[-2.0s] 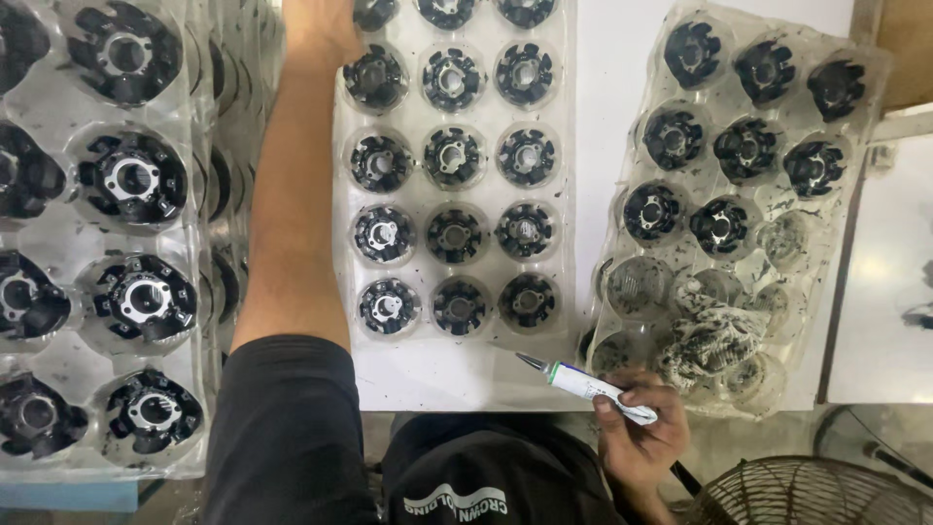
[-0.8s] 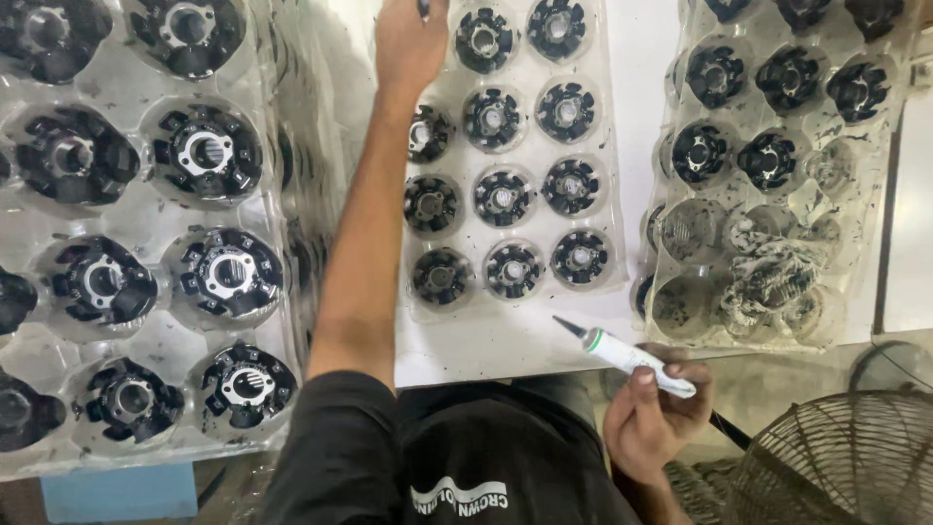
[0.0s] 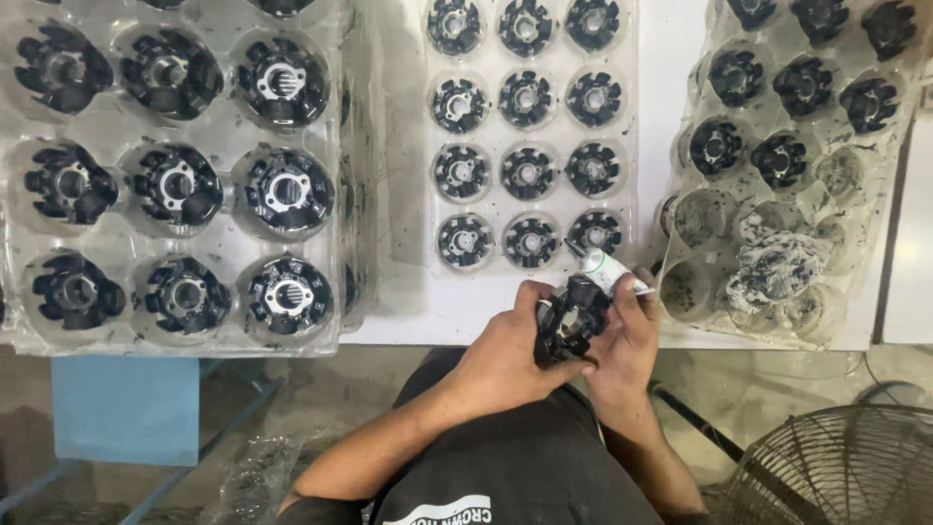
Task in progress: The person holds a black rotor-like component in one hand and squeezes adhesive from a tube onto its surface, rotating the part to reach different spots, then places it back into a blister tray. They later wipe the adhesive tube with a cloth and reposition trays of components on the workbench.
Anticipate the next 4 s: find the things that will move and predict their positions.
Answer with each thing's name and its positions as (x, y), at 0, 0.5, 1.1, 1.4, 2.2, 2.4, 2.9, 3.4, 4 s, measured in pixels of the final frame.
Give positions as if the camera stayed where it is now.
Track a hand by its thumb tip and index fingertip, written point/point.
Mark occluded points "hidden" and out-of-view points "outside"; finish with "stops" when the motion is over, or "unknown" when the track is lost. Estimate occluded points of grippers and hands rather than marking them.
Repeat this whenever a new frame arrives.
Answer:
white and blue adhesive tube: (608, 273) (547, 253) (541, 282) (584, 317) (621, 388) (621, 387) (633, 374) (641, 367) (635, 356)
black rotor component: (571, 321) (519, 313) (474, 310) (457, 271) (500, 314) (509, 308) (516, 289) (504, 268) (508, 267)
left hand: (586, 366)/(550, 295) (515, 349)/(496, 281) (446, 347)/(434, 260) (392, 268)/(464, 210) (455, 329)/(520, 291) (467, 320)/(528, 284) (466, 286)/(534, 257) (432, 258)/(496, 224) (446, 246)/(505, 220)
right hand: (631, 283)/(627, 271) (573, 263)/(572, 249) (567, 295)/(568, 277) (597, 334)/(628, 325) (624, 397)/(659, 426) (631, 398)/(654, 432) (649, 386)/(667, 418) (648, 377)/(673, 410) (637, 366)/(667, 406)

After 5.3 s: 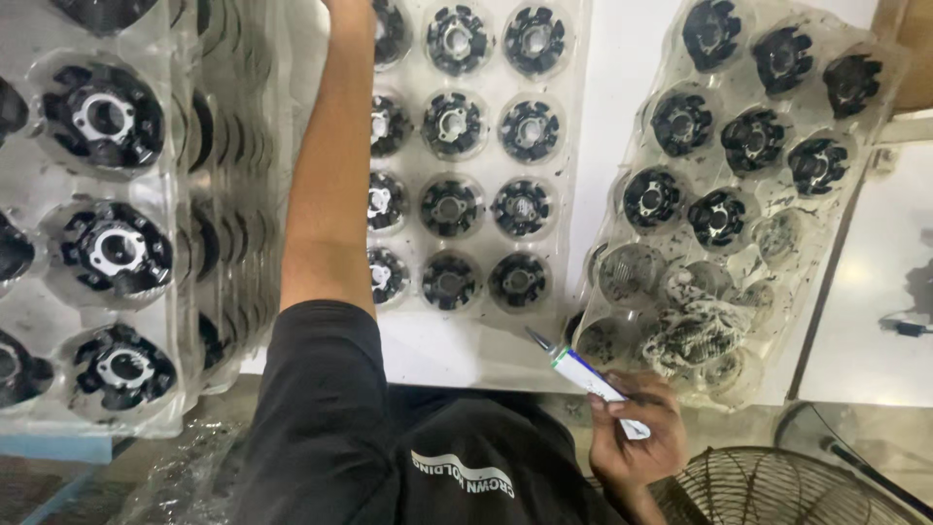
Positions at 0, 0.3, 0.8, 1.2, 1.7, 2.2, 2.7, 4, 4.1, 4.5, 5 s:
white and blue adhesive tube: (588, 379) (592, 373) (607, 370) (622, 250) (492, 320) (513, 435) (483, 459) (477, 454) (475, 458) (489, 452) (495, 451)
black rotor component: hidden hidden hidden (522, 240) (401, 291) (324, 408) (277, 444) (280, 413) (289, 399) (339, 375) (352, 372)
right hand: (596, 392)/(617, 404) (600, 385)/(623, 395) (622, 381)/(646, 384) (637, 269)/(640, 256) (517, 337)/(528, 311) (520, 441)/(564, 469) (490, 471)/(524, 504) (483, 469)/(498, 512) (476, 481)/(507, 514) (503, 466)/outside (504, 461)/(519, 515)

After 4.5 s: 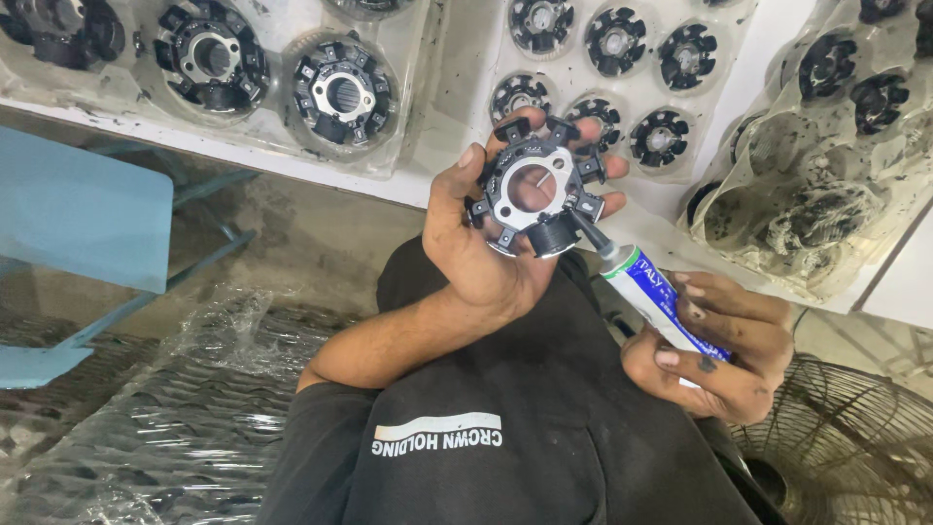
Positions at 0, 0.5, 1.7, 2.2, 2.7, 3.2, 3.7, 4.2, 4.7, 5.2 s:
white and blue adhesive tube: (650, 295) (654, 295) (717, 283) (740, 269) (759, 263) (734, 233) (714, 252) (674, 300) (646, 287) (644, 284)
black rotor component: hidden hidden hidden hidden outside (634, 79) (615, 96) (634, 181) (595, 173) (576, 160)
left hand: (468, 155)/(536, 130) (482, 140)/(557, 138) unknown
right hand: (654, 313)/(680, 355) (653, 310)/(689, 346) (723, 295)/(746, 313) (744, 281)/(768, 295) (767, 279)/(788, 292) (745, 253)/(768, 255) (709, 267)/(757, 284) (678, 295)/(706, 343) (646, 311)/(667, 334) (642, 312)/(668, 332)

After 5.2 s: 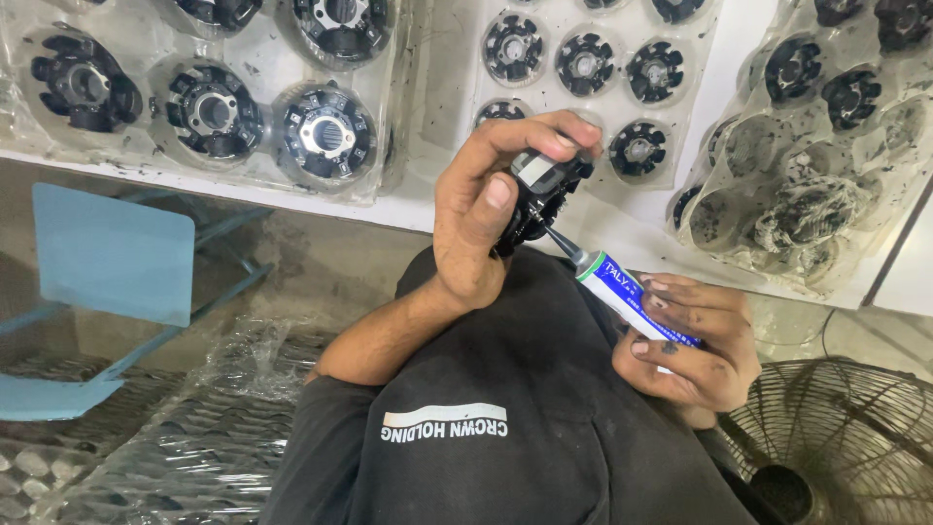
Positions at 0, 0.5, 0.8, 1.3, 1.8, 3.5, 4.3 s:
white and blue adhesive tube: (624, 295) (644, 290) (633, 289) (636, 293) (635, 288) (799, 207) (813, 129)
stained white cloth: (811, 213) (811, 213) (811, 213) (811, 213) (811, 213) (811, 213) (777, 198)
left hand: (500, 186)/(556, 163) (449, 165)/(516, 134) (468, 167)/(528, 143) (469, 161)/(536, 147) (476, 154)/(545, 150) outside (638, 174)/(652, 161)
right hand: (626, 321)/(648, 338) (643, 312)/(669, 337) (641, 306)/(653, 339) (639, 297)/(653, 337) (620, 312)/(644, 336) (763, 240)/(782, 247) (730, 213)/(772, 189)

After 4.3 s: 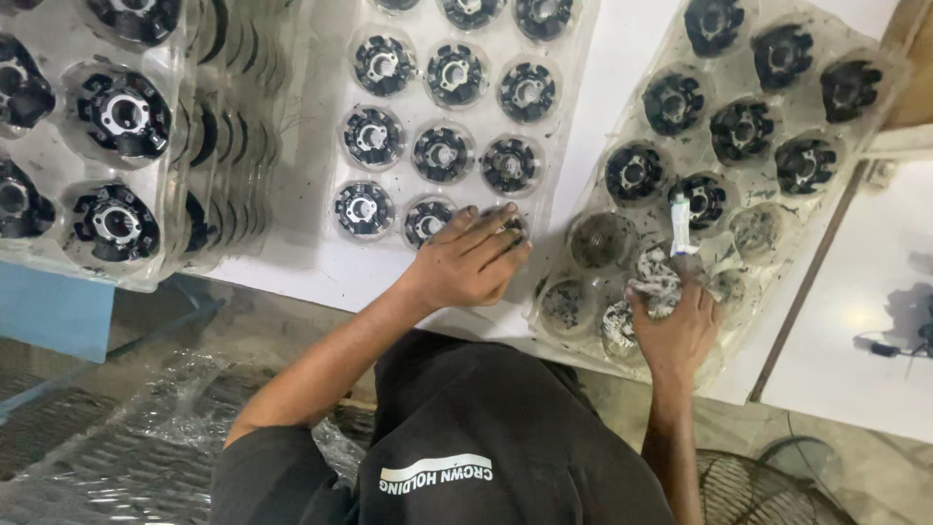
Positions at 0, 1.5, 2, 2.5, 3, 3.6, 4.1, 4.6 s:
stained white cloth: (655, 287) (544, 282) (589, 283) (660, 275) (647, 277) stops
clear blister tray full of rotors: (455, 76) (455, 76) (455, 76) (455, 76) (443, 140) (449, 131) (442, 167) (449, 170)
left hand: (512, 256)/(521, 246) (558, 388)/(558, 371) (546, 377)/(547, 364) (518, 323)/(518, 309) (441, 246)/(421, 249) (414, 252)/(388, 246) (387, 319)/(360, 299) (387, 323)/(363, 312)
right hand: (638, 292)/(676, 273) (576, 336)/(569, 312) (660, 320)/(658, 298) (715, 332)/(748, 315) (760, 308)/(660, 238) (625, 267)/(600, 228) unknown

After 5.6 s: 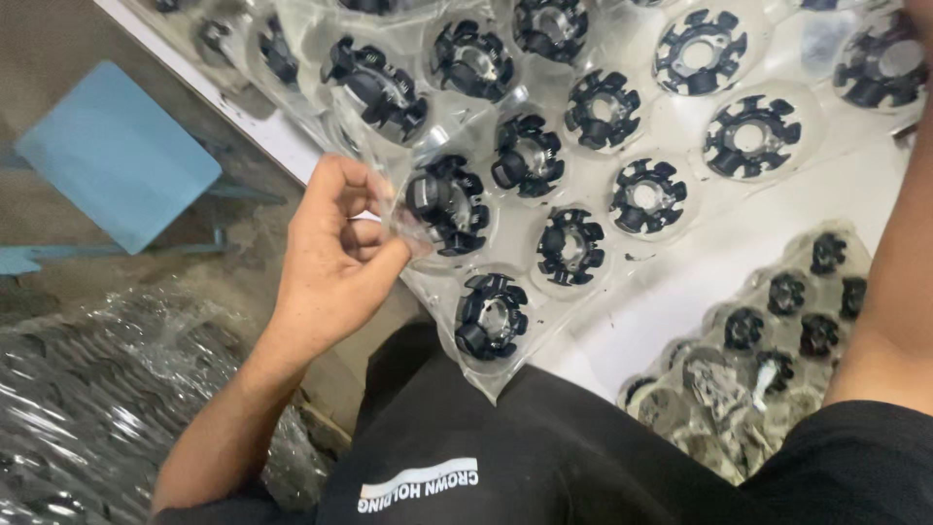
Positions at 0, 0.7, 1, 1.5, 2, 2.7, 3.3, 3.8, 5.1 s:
clear blister tray full of rotors: (602, 111) (504, 4) outside outside outside outside stops
left hand: (406, 239)/(381, 190) (349, 165)/(275, 125) (339, 150)/(265, 116) (318, 138)/(229, 108) (347, 145)/(259, 112) (348, 215)/(319, 220) (361, 231)/(336, 248) stops
right hand: (790, 16)/(804, 13) outside (674, 206)/(683, 198) (594, 327)/(603, 321) (644, 411)/(658, 409) (754, 502)/(748, 512) (747, 499)/(728, 497) (730, 493)/(725, 497) outside

